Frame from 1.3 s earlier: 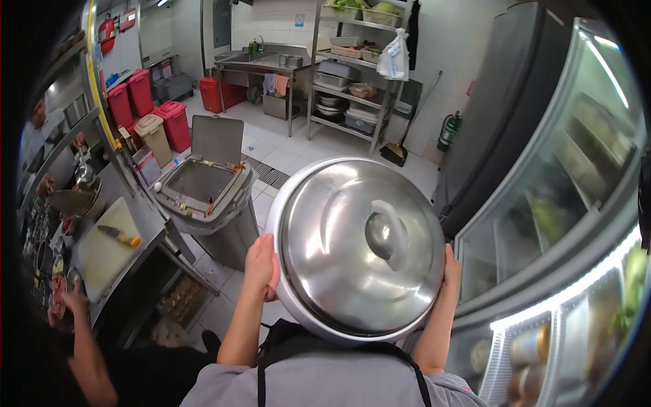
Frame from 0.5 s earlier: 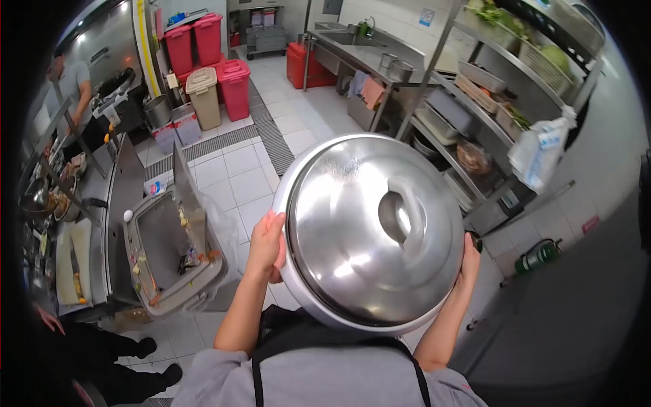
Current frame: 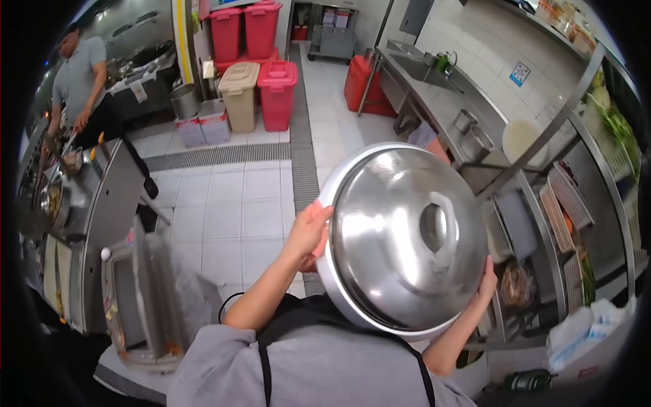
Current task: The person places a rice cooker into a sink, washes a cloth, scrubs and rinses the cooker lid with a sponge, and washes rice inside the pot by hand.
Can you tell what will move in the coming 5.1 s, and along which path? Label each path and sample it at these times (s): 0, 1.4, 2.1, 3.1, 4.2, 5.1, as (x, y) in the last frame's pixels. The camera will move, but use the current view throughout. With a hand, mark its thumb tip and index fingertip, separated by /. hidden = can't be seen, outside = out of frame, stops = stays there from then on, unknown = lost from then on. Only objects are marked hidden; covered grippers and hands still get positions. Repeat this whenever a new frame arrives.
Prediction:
round rice cooker pot: (401, 242) (429, 72) (440, 74) (414, 84) (415, 91) (415, 91)
steel cooker lid with handle: (409, 239) (432, 72) (443, 74) (416, 84) (417, 90) (417, 90)
pink cloth: (318, 232) (404, 55) (418, 56) (392, 74) (429, 60) (440, 64)
left hand: (330, 205)/(334, 210) (407, 52)/(405, 57) (425, 53)/(425, 57) (399, 73)/(396, 76) (432, 59)/(432, 61) (448, 59)/(448, 62)
right hand: (490, 254)/(481, 254) (466, 84)/(467, 88) (471, 85)/(472, 92) (440, 89)/(438, 94) (445, 61)/(443, 63) (448, 63)/(447, 67)

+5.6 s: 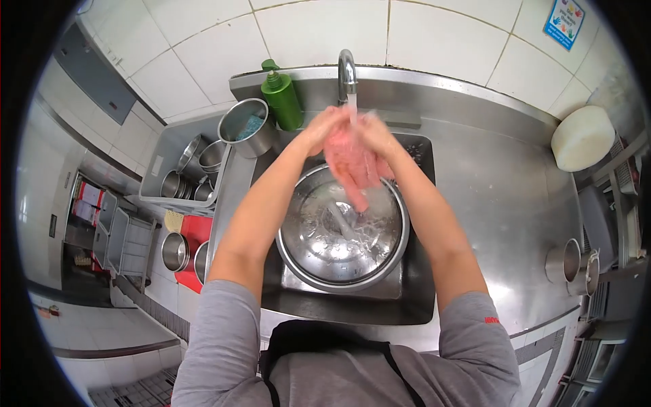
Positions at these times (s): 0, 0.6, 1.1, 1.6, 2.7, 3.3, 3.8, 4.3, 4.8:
pink cloth: (353, 163) (354, 168) (365, 148) (352, 154) (356, 183) (348, 150) (338, 163) (347, 159) (356, 157)
left hand: (348, 105)/(356, 115) (359, 127)/(365, 131) (358, 131)/(359, 138) (356, 124)/(355, 130) (347, 116)/(364, 122) (332, 132)/(352, 140) (346, 143)/(352, 144) stops
right hand: (340, 126)/(342, 124) (359, 126)/(364, 129) (369, 128)/(369, 139) (368, 142)/(361, 143) (348, 118)/(354, 112) (349, 144)/(349, 129) (335, 147)/(341, 149) (341, 151)/(348, 149) (349, 146)/(354, 150)

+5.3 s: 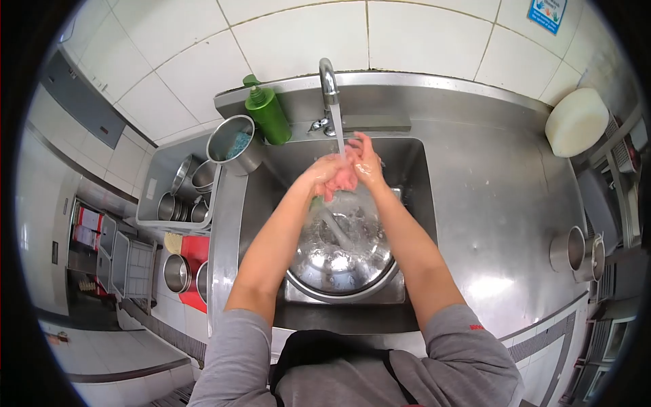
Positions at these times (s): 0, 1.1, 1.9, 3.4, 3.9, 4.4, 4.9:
pink cloth: (341, 180) (332, 176) (324, 186) (275, 276) (242, 286) (216, 292) (216, 292)
blue-green sponge: (238, 144) (238, 144) (238, 144) (238, 144) (238, 148) (360, 215) (345, 217)
left hand: (345, 153)/(349, 157) (321, 155)/(333, 154) (319, 164)/(338, 162) (287, 258)/(291, 244) (224, 275)/(210, 256) (286, 202)/(289, 191) (361, 132)/(363, 140)
right hand: (346, 144)/(350, 148) (328, 150)/(326, 154) (326, 183)/(319, 169) (263, 202)/(264, 199) (239, 144)/(235, 140) (345, 213)/(349, 189) (351, 197)/(355, 188)

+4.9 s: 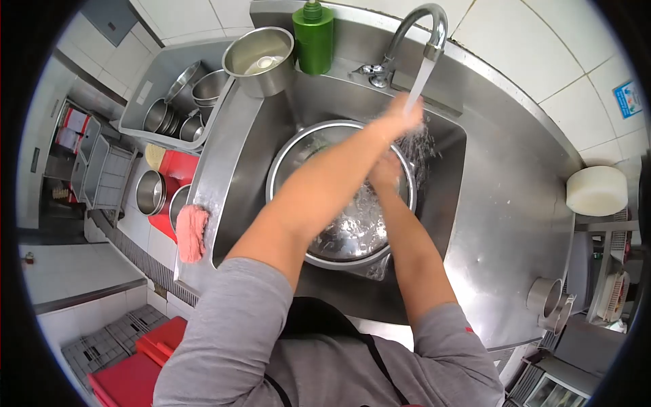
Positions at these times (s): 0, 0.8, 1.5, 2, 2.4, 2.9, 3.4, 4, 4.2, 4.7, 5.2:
steel cooker lid with handle: (344, 193) (342, 192) (348, 195) (347, 197) (342, 176) (365, 208) (354, 196) (337, 181) (371, 220) (344, 187) (342, 192)
blue-green sponge: (360, 179) (333, 173) (383, 202) (327, 199) (422, 204) (377, 163) (371, 185) (446, 188) (451, 141) (437, 146) (432, 134)
left hand: (419, 99)/(415, 107) (293, 149)/(281, 139) (329, 175)/(330, 193) (328, 198)/(323, 209) (217, 226)/(236, 233) (328, 204)/(321, 228) (306, 196)/(309, 225) (199, 215)/(224, 204) (298, 211)/(308, 228) (260, 228)/(290, 227) (253, 238)/(287, 243)
right hand: (369, 157)/(376, 150) (340, 183)/(341, 163) (357, 201)/(383, 192) (319, 198)/(322, 184) (440, 174)/(417, 166) (371, 165)/(384, 138) (361, 191)/(371, 174) (468, 162)/(451, 155) (459, 133)/(456, 129) (451, 137)/(438, 135) (450, 127)/(447, 120)

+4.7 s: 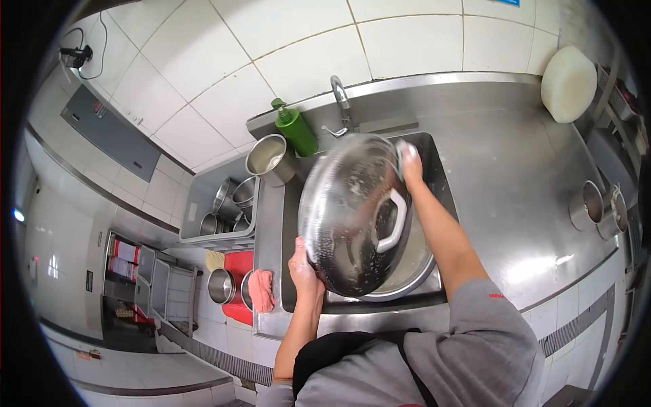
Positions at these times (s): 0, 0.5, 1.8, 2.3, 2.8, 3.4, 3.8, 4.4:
steel cooker lid with handle: (355, 215) (346, 210) (354, 203) (352, 231) (363, 223) (346, 229) (356, 225) (351, 221)
blue-green sponge: (404, 155) (380, 147) (377, 230) (391, 220) (317, 204) (393, 206) (313, 262) (320, 260)
left hand: (295, 236)/(314, 233) (292, 243)/(315, 244) (330, 244)/(329, 223) (304, 278)/(299, 254) (318, 266)/(312, 249) (300, 279)/(285, 246) (307, 267)/(292, 237) (306, 263)/(294, 242)
right hand: (403, 142)/(399, 147) (380, 135)/(382, 133) (362, 244)/(360, 225) (387, 200)/(389, 191) (320, 221)/(327, 200) (391, 211)/(390, 204) (309, 263)/(299, 250) (314, 274)/(307, 259)

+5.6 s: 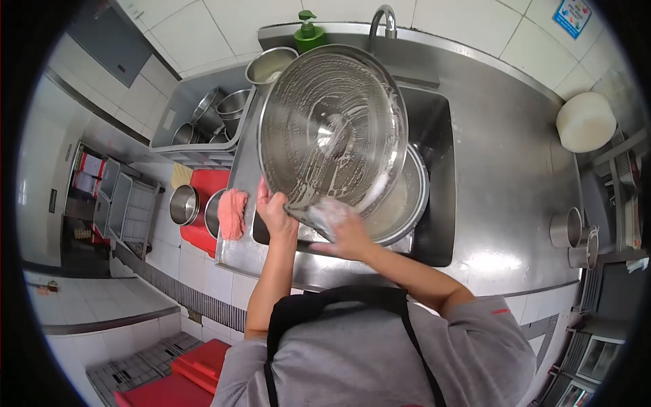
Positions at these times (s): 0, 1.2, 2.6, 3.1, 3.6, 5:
steel cooker lid with handle: (333, 135) (343, 122) (328, 139) (320, 157) (357, 141) (417, 113)
blue-green sponge: (318, 217) (318, 188) (440, 144) (273, 73) stops
left hand: (284, 192)/(275, 167) (291, 159)/(276, 131) (253, 179)/(272, 167) (280, 166)/(286, 174) (338, 112)/(337, 122) (342, 145)/(336, 138)
right hand: (320, 233)/(320, 205) (303, 207)/(304, 193) (439, 120)/(438, 119) (330, 48)/(336, 41) (372, 88)/(373, 87) (468, 175)/(456, 167)

